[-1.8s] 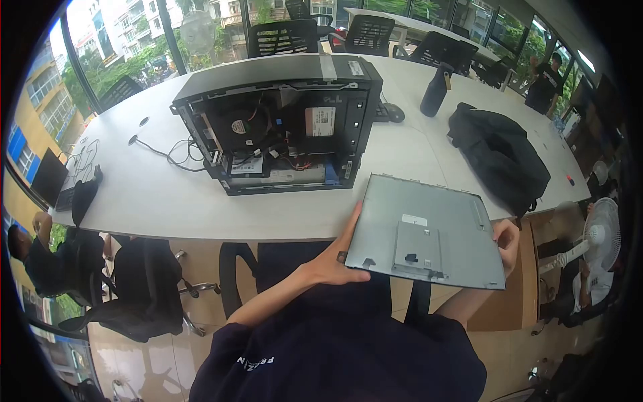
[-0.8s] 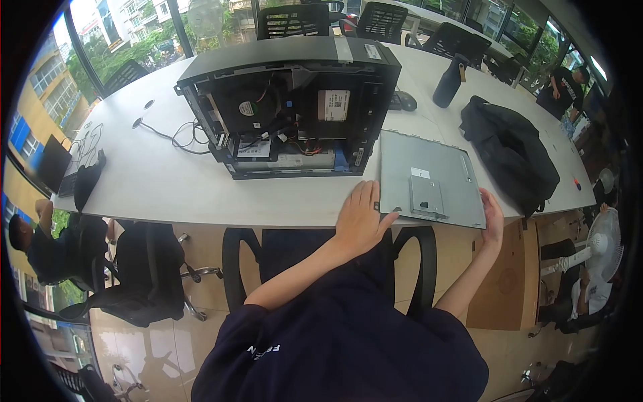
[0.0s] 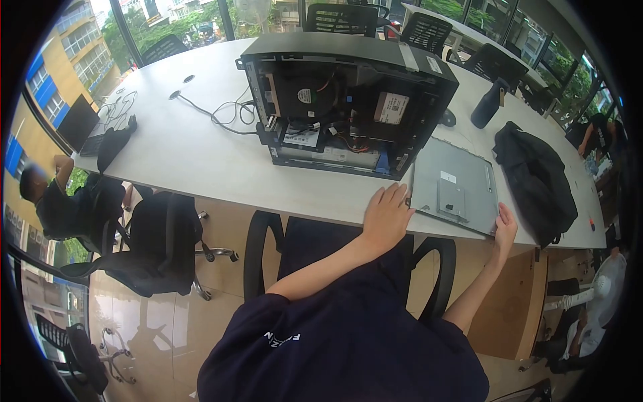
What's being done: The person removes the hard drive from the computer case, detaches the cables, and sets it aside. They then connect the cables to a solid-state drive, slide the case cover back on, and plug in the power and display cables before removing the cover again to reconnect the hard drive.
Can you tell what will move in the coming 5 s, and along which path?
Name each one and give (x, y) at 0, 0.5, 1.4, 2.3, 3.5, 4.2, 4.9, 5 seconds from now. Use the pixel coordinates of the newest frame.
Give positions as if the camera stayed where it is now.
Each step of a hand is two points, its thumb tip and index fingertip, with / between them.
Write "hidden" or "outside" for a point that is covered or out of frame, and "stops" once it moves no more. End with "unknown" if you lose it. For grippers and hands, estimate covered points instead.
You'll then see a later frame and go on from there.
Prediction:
left hand: (411, 211)/(407, 194) (239, 127)/(245, 137) (260, 102)/(273, 102) (255, 100)/(271, 103) (248, 103)/(261, 100) (258, 102)/(262, 98) (243, 110)/(249, 115) (253, 122)/(247, 128)
right hand: (496, 218)/(499, 203) (496, 214)/(497, 201) (481, 203)/(488, 197) (483, 203)/(484, 202) unknown

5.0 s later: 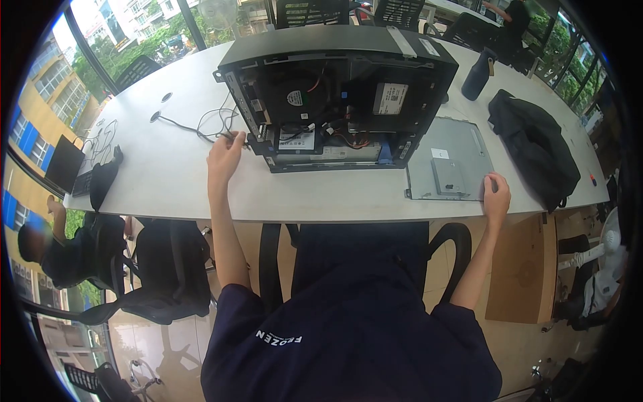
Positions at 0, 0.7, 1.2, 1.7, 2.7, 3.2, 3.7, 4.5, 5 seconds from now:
small black solid-state drive: (296, 140) (296, 140) (299, 142) (299, 141) (302, 145) (299, 146) (310, 173) (328, 197) (327, 200)
multicolored SATA power cable: (355, 142) (355, 142) (355, 142) (355, 142) (355, 142) (355, 142) (355, 142) (350, 158) (352, 160)
left hand: (242, 133)/(237, 140) (300, 163)/(298, 140) (300, 158)/(300, 139) (299, 159)/(300, 139) (304, 164)/(308, 145) (302, 161)/(281, 139) (301, 183)/(292, 161) (329, 207)/(324, 164) (325, 210)/(324, 168)

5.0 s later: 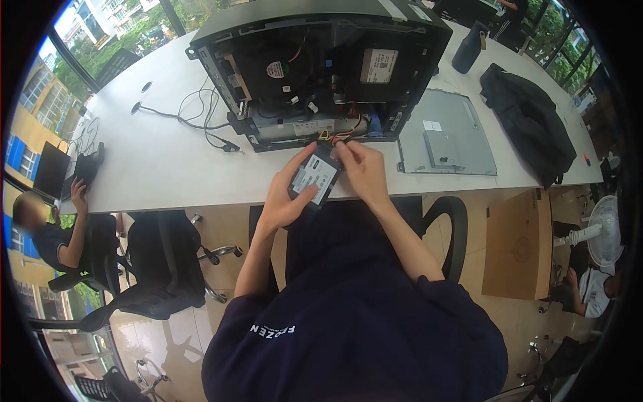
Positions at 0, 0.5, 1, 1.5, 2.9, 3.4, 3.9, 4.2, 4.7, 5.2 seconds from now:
small black solid-state drive: (315, 178) (319, 179) (324, 175) (324, 176) (322, 175) (315, 179) (367, 185) (491, 133) (472, 142) (475, 147)
left hand: (313, 188)/(310, 144) (320, 194)/(311, 143) (321, 189)/(317, 142) (320, 189)/(317, 144) (318, 189)/(316, 145) (311, 194)/(309, 149) (366, 202)/(365, 153) (385, 202)/(390, 166) (378, 200)/(391, 172) (377, 199)/(390, 172)
right hand: (337, 147)/(336, 156) (328, 145)/(325, 152) (337, 140)/(329, 144) (338, 142)/(330, 143) (339, 140)/(331, 141) (341, 141)/(331, 144) (388, 181)/(382, 172) (499, 148)/(499, 141) (485, 153)/(486, 146) (490, 166)/(484, 151)

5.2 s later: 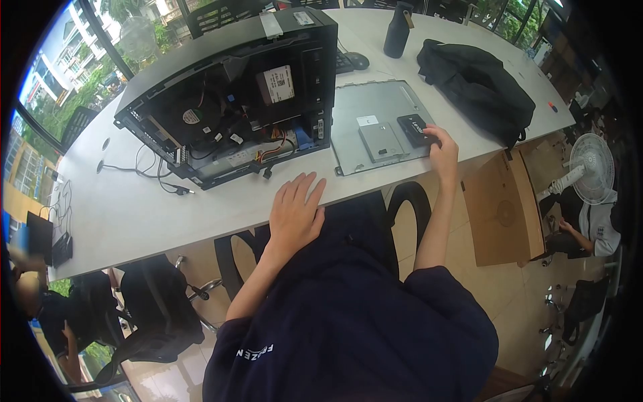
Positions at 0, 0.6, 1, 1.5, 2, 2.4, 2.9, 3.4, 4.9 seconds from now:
black Dell optical drive: (278, 84) (278, 84) (279, 85) (269, 91) (289, 121) (318, 159) (334, 141) (319, 149) (321, 152)
black SATA data cable: hidden hidden hidden hidden hidden hidden (238, 159) (235, 169) (236, 173)
left hand: (320, 209)/(324, 180) (234, 114)/(211, 87) (233, 88)/(220, 79) (223, 96)/(216, 83) (229, 115)/(230, 108) (265, 142)/(267, 135) (288, 173)/(286, 197) (277, 167)/(282, 179) (276, 173)/(274, 204)
right hand: (437, 144)/(427, 131) (360, 142)/(356, 125) (326, 165)/(324, 136) (323, 171)/(321, 161) (321, 169)/(331, 142) (331, 175)/(332, 169) (354, 149)/(346, 144) (333, 158)/(332, 144) (340, 158)/(333, 144)

